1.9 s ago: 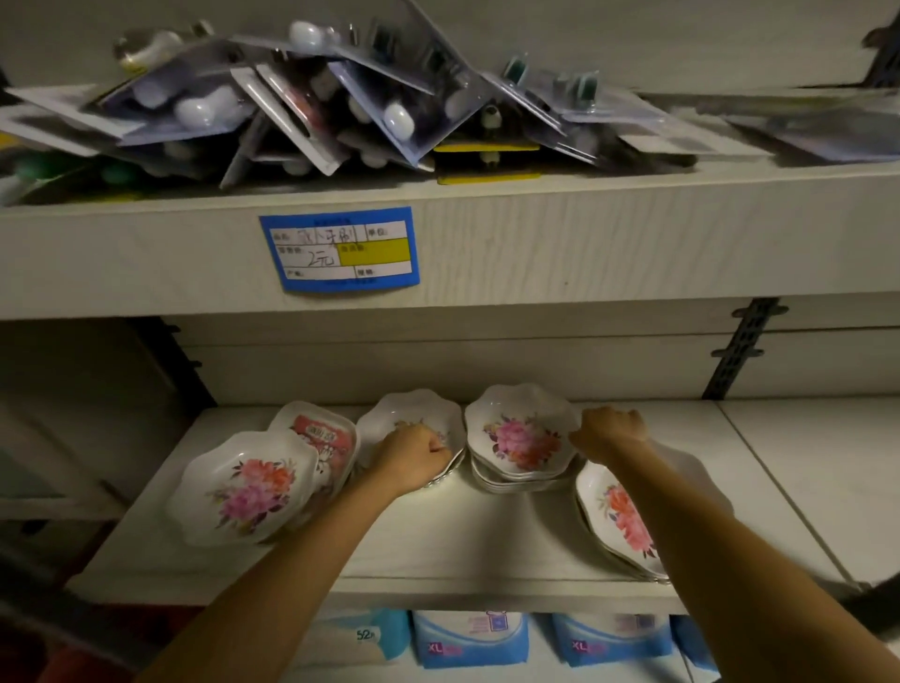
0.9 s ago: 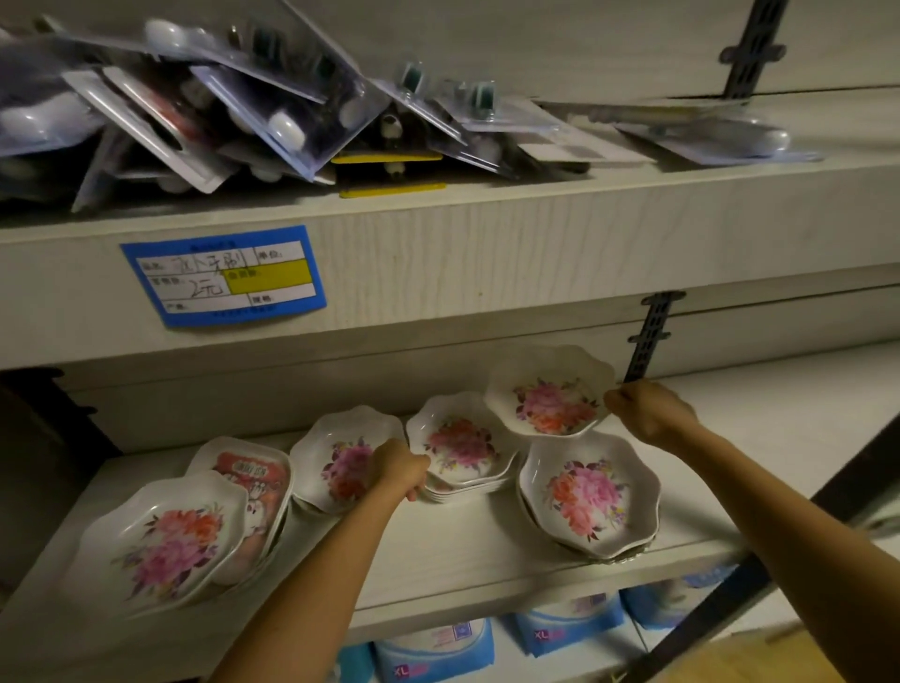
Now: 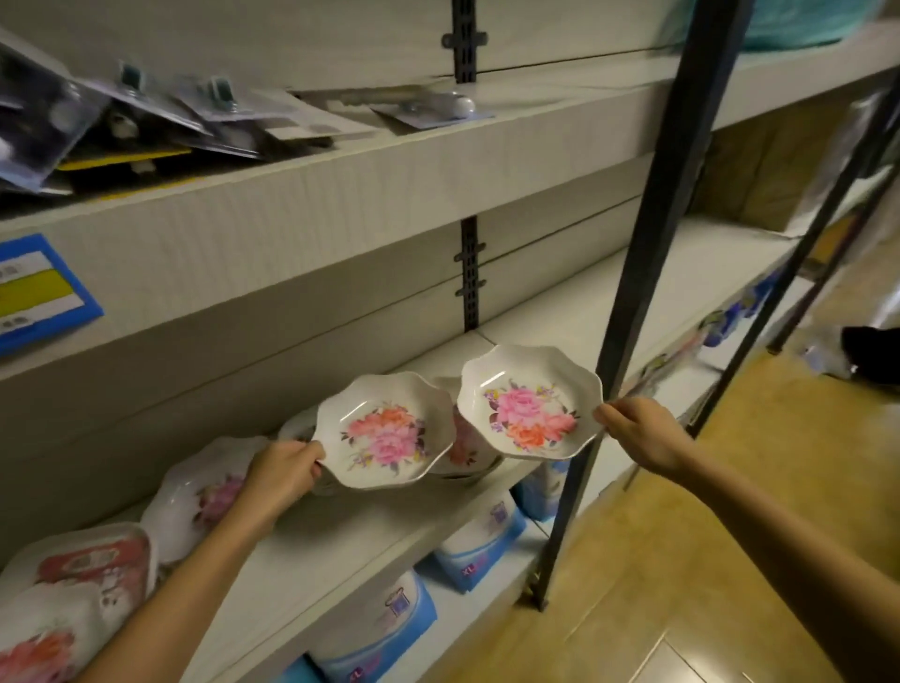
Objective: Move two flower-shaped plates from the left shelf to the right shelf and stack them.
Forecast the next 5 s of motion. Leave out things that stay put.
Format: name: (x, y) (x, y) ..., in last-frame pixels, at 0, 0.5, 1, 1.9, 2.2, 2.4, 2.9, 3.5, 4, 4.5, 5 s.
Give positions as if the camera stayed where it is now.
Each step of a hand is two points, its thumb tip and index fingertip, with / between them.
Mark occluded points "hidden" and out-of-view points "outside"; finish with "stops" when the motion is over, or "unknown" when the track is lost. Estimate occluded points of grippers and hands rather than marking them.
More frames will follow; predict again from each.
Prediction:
flower-shaped plate with pink peonies: (529, 404) (717, 437) (875, 410) (766, 276) (708, 264) (676, 260) (622, 269) (559, 307) (576, 305) stops
flower-shaped plate with pink peonies: (384, 431) (524, 443) (692, 425) (663, 314) (631, 303) (612, 305) (586, 303) (606, 315) hidden hidden hidden
left hand: (324, 450)/(322, 477) (463, 452)/(472, 481) (651, 437)/(677, 464) (645, 330)/(667, 340) (623, 326)/(645, 327) (608, 329)/(627, 328) (580, 311)/(597, 325) (608, 336)/(617, 350) (623, 341)/(646, 354) (648, 391)/(663, 409) (585, 527)/(612, 559)
right hand: (593, 405)/(605, 440) (797, 450)/(819, 485) outside (813, 270)/(834, 285) (750, 254)/(777, 259) (717, 247)/(739, 253) (661, 249)/(683, 254) (607, 277)/(602, 286) (620, 275)/(615, 276) (659, 324)/(640, 326) (648, 411)/(633, 410)

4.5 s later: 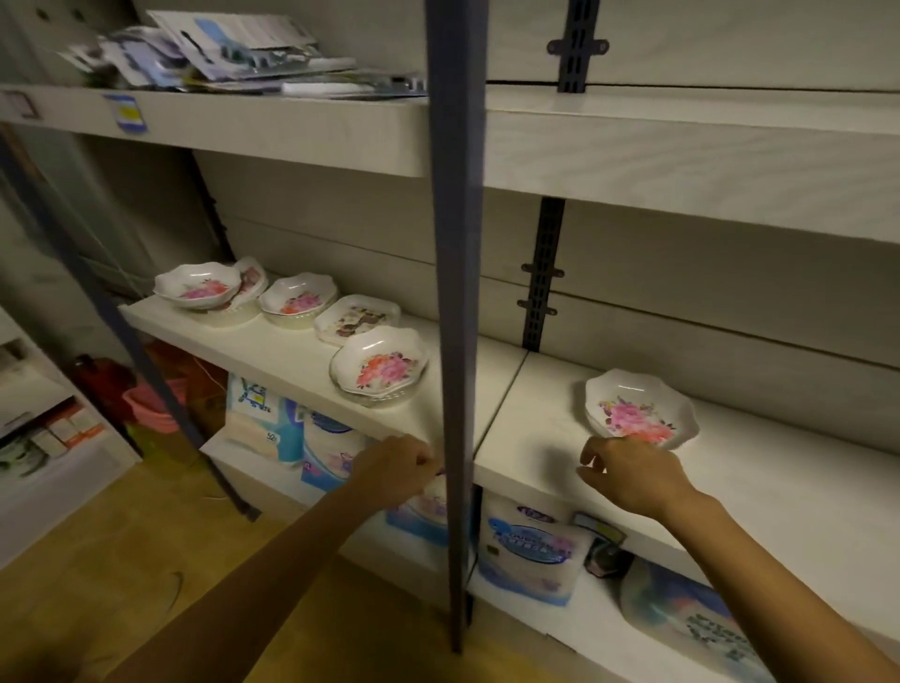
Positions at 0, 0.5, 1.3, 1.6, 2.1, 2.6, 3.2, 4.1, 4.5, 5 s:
flower-shaped plate with pink peonies: (380, 363) (380, 363) (380, 363) (369, 355) (375, 357) (371, 370) (339, 387) (473, 573) (663, 668) (761, 544)
flower-shaped plate with rose bouquet: hidden hidden hidden hidden (358, 350) (372, 358) (347, 340) (381, 461) (481, 529) (552, 497)
left hand: (442, 456)/(430, 479) (267, 424)/(243, 442) (295, 331)/(287, 344) (307, 330)/(297, 342) (354, 335)/(328, 342) (357, 335)/(348, 342) (331, 316)/(314, 320) (367, 411)/(333, 410) (441, 471)/(414, 488) (498, 458)/(479, 480)
right hand: (574, 456)/(578, 449) (395, 447)/(412, 449) (412, 366)/(424, 379) (416, 360)/(422, 374) (413, 384)/(411, 404) (408, 403)/(406, 426) (388, 442)/(353, 461) outside outside (873, 622)/(858, 667)

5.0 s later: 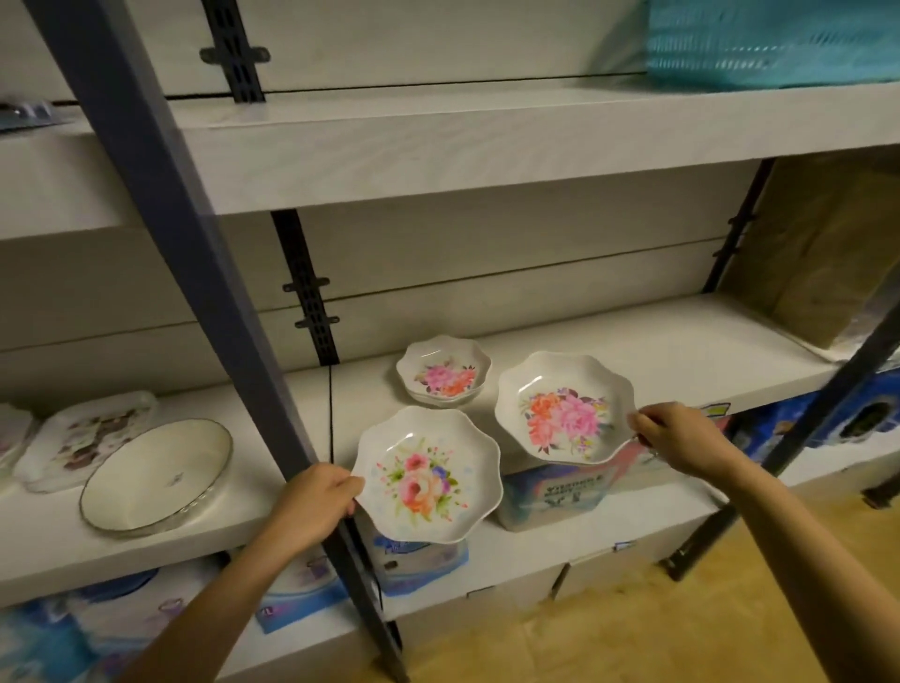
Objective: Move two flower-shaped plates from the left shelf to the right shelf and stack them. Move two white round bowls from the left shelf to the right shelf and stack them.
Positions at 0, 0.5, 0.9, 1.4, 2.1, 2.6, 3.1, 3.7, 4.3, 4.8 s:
flower-shaped plate with pink peonies: (565, 410) (482, 347) (451, 359) (460, 350) hidden hidden hidden hidden hidden hidden
flower-shaped plate with rose bouquet: (426, 476) (418, 450) (416, 446) (435, 397) (441, 365) (440, 357) stops
white round bowl: (156, 476) (156, 476) (156, 476) (156, 476) (156, 476) (156, 476) (156, 476) (156, 476) (152, 477) (136, 473)
left hand: (363, 477)/(358, 509) (358, 459)/(363, 486) (360, 463)/(372, 480) (388, 415)/(399, 431) (412, 366)/(400, 389) (430, 393)/(424, 410) (350, 491)/(349, 513) outside outside outside
right hand: (628, 416)/(635, 447) (527, 341)/(529, 364) (484, 342)/(492, 356) (513, 345)/(522, 349) (565, 352)/(569, 357) (532, 368)/(527, 373) (461, 424)/(456, 424) (220, 545)/(235, 542) (200, 459)/(233, 457) (215, 455)/(206, 469)

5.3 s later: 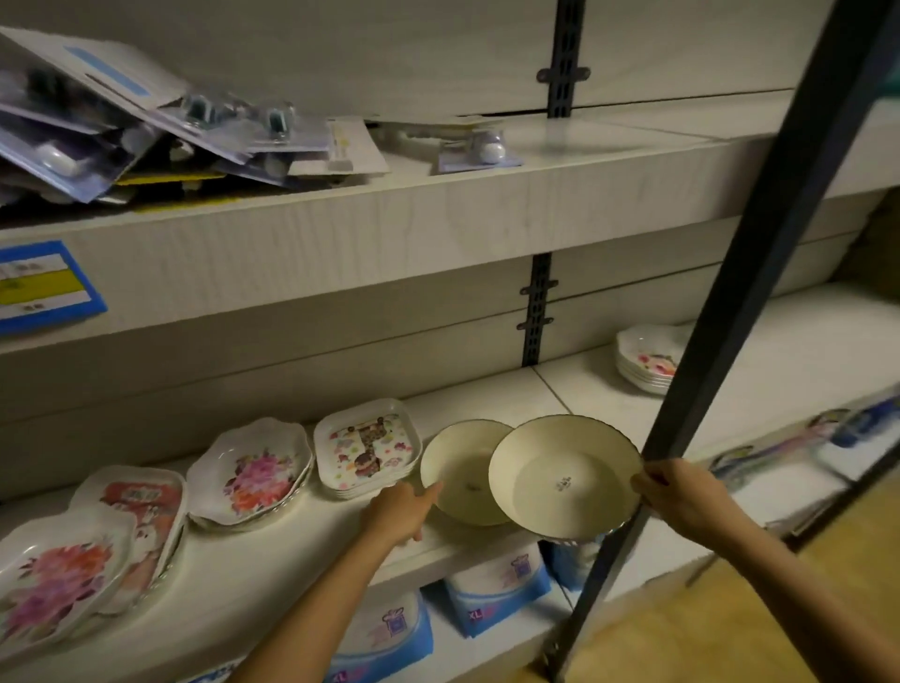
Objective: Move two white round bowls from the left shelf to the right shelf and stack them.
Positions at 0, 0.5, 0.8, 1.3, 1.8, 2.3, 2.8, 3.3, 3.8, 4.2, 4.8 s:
white round bowl: (565, 477) (611, 508) (669, 554) (888, 602) outside outside (861, 355) (758, 342) (797, 328) hidden hidden
white round bowl: (461, 472) (482, 474) (516, 506) (769, 578) outside outside (803, 359) (755, 348) (759, 328) (749, 338) (726, 336)
left hand: (440, 478)/(426, 518) (421, 476)/(428, 502) (423, 491)/(424, 520) (565, 530)/(566, 565) (739, 533)/(761, 575) (771, 447)/(792, 475) (723, 389)/(754, 410) (717, 379)/(752, 398) (743, 348)/(777, 359) (759, 341)/(782, 360) (772, 377)/(755, 391)
right hand: (629, 473)/(636, 505) (682, 514)/(697, 558) (753, 575)/(779, 623) outside outside outside outside (795, 341)/(788, 357) (822, 315)/(821, 338) (835, 310)/(831, 333) (812, 339)/(802, 351)

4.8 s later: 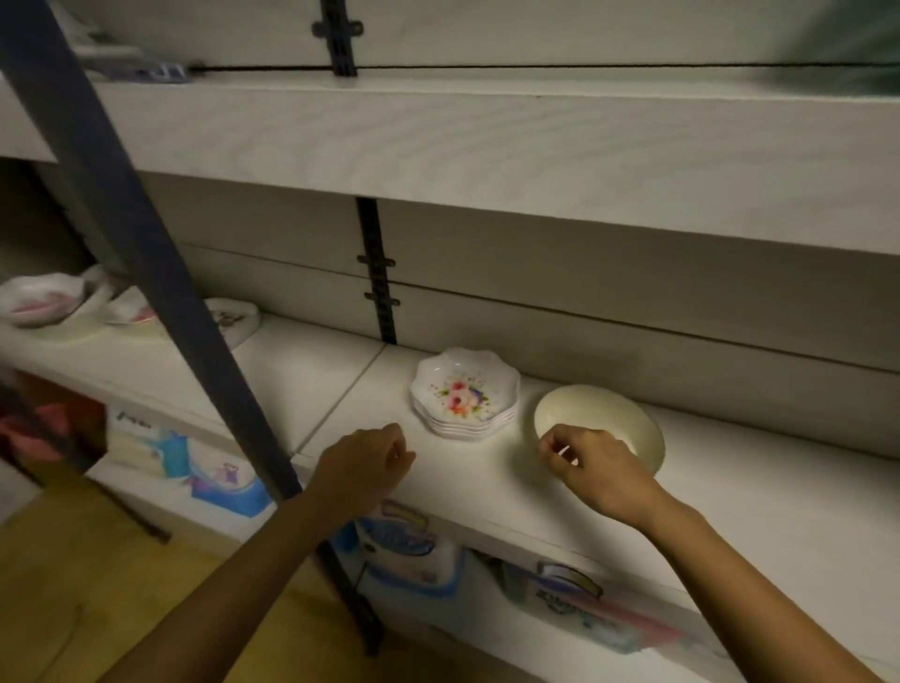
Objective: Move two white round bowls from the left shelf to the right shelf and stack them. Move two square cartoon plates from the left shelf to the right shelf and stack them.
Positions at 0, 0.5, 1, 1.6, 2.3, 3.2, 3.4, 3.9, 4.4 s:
square cartoon giraffe plate: (231, 321) (231, 321) (231, 321) (231, 321) (233, 334) (240, 352) (237, 356) (223, 363) (130, 438)
square cartoon owl plate: hidden hidden hidden hidden hidden (169, 313) (169, 314) (150, 304) (108, 351)
left hand: (415, 440)/(401, 446) (126, 484)/(127, 484) outside outside (59, 328)/(57, 334) (156, 323)/(165, 335) (159, 323)/(162, 329) (147, 312)/(132, 324) (115, 346)/(99, 363)
right hand: (541, 446)/(537, 456) (268, 465)/(274, 463) (115, 437)/(123, 427) (171, 340)/(186, 347) (215, 335)/(234, 344) (216, 361)/(218, 380) (219, 366)/(208, 383) (188, 377)/(194, 393) (93, 479)/(42, 494)

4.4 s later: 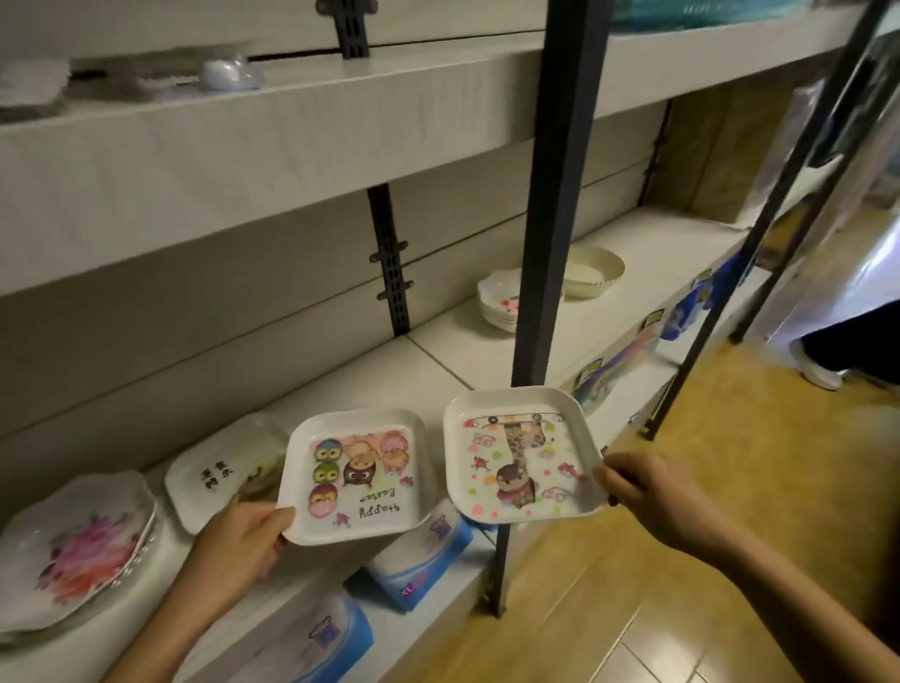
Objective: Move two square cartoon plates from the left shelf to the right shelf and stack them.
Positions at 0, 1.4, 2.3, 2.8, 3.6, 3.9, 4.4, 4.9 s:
square cartoon giraffe plate: (523, 455) (767, 267) (644, 244) (632, 244) hidden hidden hidden hidden
square cartoon owl plate: (357, 475) (648, 298) (634, 247) (636, 238) (628, 242) (628, 242) (628, 242) hidden
left hand: (291, 508)/(289, 550) (628, 309)/(642, 326) (628, 262)/(652, 269) (635, 252)/(656, 256) (629, 244)/(628, 262) (636, 254)/(631, 269) (651, 328)/(639, 346) (644, 471)/(642, 496)
right hand: (587, 463)/(598, 499) (815, 271)/(809, 292) (672, 233)/(674, 245) (653, 232)/(660, 240) (678, 212)/(676, 223) (668, 220)/(658, 230) (657, 266)/(647, 278) (656, 354)/(639, 363)

